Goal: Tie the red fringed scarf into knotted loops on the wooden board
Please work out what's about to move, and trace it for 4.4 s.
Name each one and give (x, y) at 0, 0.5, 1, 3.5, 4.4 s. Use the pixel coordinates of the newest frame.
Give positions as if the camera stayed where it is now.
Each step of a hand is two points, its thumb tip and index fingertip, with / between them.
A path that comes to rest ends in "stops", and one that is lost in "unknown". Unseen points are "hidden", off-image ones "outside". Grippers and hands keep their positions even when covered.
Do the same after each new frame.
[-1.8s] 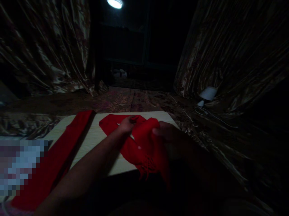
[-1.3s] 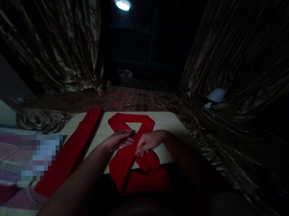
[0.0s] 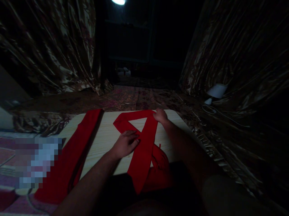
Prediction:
red fringed scarf: (144, 143) (142, 142) (141, 142) (145, 137) (139, 138)
left hand: (138, 141)/(140, 137) (133, 143)/(139, 139) (134, 147)/(139, 138) (141, 144)/(141, 143) (133, 139)/(136, 133)
right hand: (154, 115)/(155, 114) (150, 144)/(146, 143) (150, 155)/(138, 147) (129, 162)/(129, 151) (152, 160)/(158, 161)

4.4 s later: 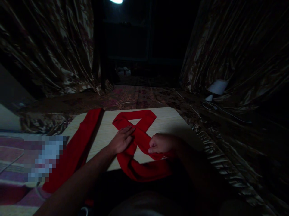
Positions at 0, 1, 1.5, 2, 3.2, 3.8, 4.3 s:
right hand: (150, 155)/(156, 156) (152, 113)/(152, 114) (151, 114)/(153, 114) (156, 113)/(154, 109) (145, 129)/(150, 130) (151, 136)/(152, 135) (141, 133)/(142, 128)

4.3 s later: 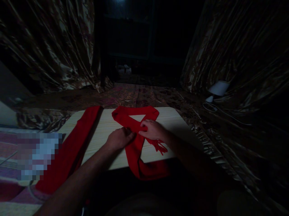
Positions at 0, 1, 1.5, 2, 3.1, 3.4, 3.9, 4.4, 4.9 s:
left hand: (134, 133)/(127, 135) (131, 135)/(130, 134) (126, 135)/(124, 137) (114, 114)/(108, 112) (117, 116)/(118, 112) (114, 113)/(114, 109) (118, 114)/(120, 112) (123, 115)/(122, 112) (130, 120)/(133, 114)
right hand: (140, 132)/(141, 128) (145, 133)/(141, 132) (146, 136)/(140, 134) (149, 115)/(148, 114) (157, 110)/(153, 106) (157, 111)/(152, 106) (158, 111)/(154, 110) (152, 112)/(151, 112) (147, 116)/(146, 114)

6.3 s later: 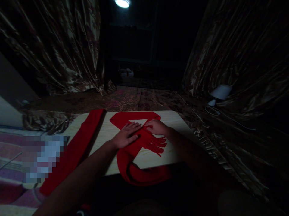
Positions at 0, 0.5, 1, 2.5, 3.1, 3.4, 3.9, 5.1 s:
left hand: (138, 136)/(141, 126) (140, 143)/(144, 133) (140, 141)/(142, 129) (143, 136)/(144, 126) (143, 142)/(145, 132) (142, 139)/(144, 128) (130, 124)/(130, 119) (141, 141)/(137, 127)
right hand: (147, 127)/(144, 126) (157, 113)/(155, 109) (159, 114)/(157, 111) (155, 116)/(152, 111) (159, 116)/(158, 112) (154, 119)/(155, 114) (148, 121)/(150, 114) (146, 124)/(146, 124)

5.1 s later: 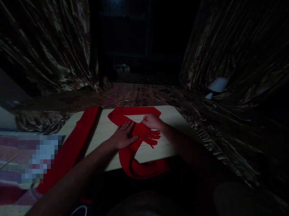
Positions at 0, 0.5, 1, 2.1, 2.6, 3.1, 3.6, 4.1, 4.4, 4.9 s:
red fringed scarf: (139, 131) (137, 131) (139, 132) (137, 133) (137, 135) (136, 134) (131, 143) (141, 131) stops
left hand: (138, 137)/(134, 124) (138, 141)/(133, 124) (137, 140)/(132, 124) (130, 128)/(125, 118) (131, 135)/(134, 139) (129, 136)/(134, 139) (126, 131)/(133, 136) (134, 130)/(133, 129) (134, 129)/(133, 133) (135, 130)/(133, 133)
right hand: (143, 120)/(143, 120) (135, 135)/(136, 129) (146, 140)/(145, 137) (160, 115)/(157, 112) (130, 193)/(115, 180) (132, 193)/(125, 178) (131, 165)/(121, 138) (151, 125)/(151, 118) (158, 137)/(154, 124) (181, 136)/(172, 130)

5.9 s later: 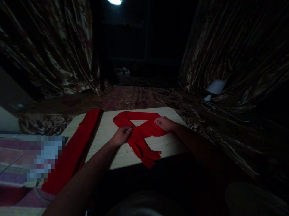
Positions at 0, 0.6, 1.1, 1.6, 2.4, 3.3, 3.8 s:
left hand: (133, 129)/(131, 134) (135, 134)/(136, 127) (141, 136)/(142, 127) (138, 138)/(140, 127) (135, 133)/(140, 127) (134, 127)/(132, 130) (134, 126)/(132, 130)
right hand: (156, 124)/(154, 125) (153, 128)/(154, 125) (148, 126)/(145, 122) (150, 121)/(150, 120) (159, 127)/(157, 127) (142, 142)/(141, 141) (145, 140)/(144, 139)

